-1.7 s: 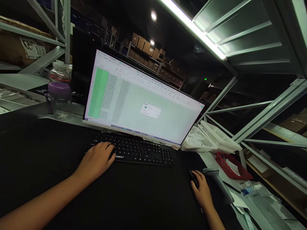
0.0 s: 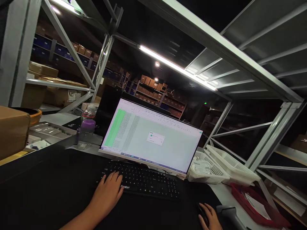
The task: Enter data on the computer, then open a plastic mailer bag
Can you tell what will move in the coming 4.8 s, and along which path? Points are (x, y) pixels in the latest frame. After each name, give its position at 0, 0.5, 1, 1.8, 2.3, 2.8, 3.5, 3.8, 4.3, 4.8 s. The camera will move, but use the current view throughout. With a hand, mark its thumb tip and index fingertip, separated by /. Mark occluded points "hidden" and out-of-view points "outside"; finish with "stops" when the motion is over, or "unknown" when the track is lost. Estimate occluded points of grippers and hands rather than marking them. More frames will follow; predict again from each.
left hand: (120, 185)/(122, 178) (120, 184)/(122, 177) (121, 184)/(122, 177) (120, 185)/(122, 178) (120, 187)/(123, 178) (120, 187)/(123, 178) (121, 186)/(123, 178) (121, 190)/(123, 178) (121, 194)/(123, 178) (122, 191)/(122, 177)
right hand: (201, 213)/(199, 205) (200, 214)/(199, 205) (201, 213)/(199, 204) (201, 215)/(200, 206) (202, 218)/(201, 205) (204, 217)/(204, 206) (203, 217)/(203, 208) (204, 219)/(204, 208) (205, 220)/(205, 209) (207, 216)/(205, 207)

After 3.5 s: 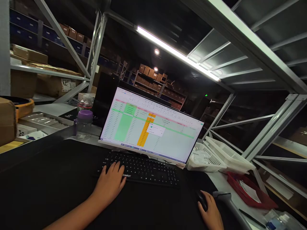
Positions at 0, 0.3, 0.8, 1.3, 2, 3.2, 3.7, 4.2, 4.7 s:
left hand: (122, 175)/(123, 167) (122, 179)/(123, 167) (122, 182)/(124, 167) (123, 179)/(122, 167) stops

